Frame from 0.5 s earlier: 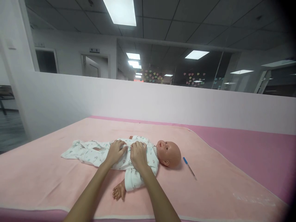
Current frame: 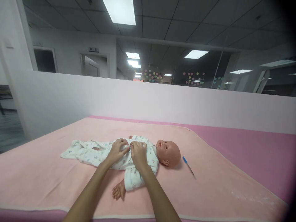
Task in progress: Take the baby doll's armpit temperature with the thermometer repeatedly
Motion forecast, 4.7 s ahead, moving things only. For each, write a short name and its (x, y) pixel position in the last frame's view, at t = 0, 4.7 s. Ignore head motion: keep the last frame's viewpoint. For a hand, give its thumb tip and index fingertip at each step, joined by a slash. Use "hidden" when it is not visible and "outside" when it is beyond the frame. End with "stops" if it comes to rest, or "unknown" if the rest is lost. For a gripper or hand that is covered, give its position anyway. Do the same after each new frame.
left hand: (129, 147)/(130, 147) (119, 139)/(120, 138)

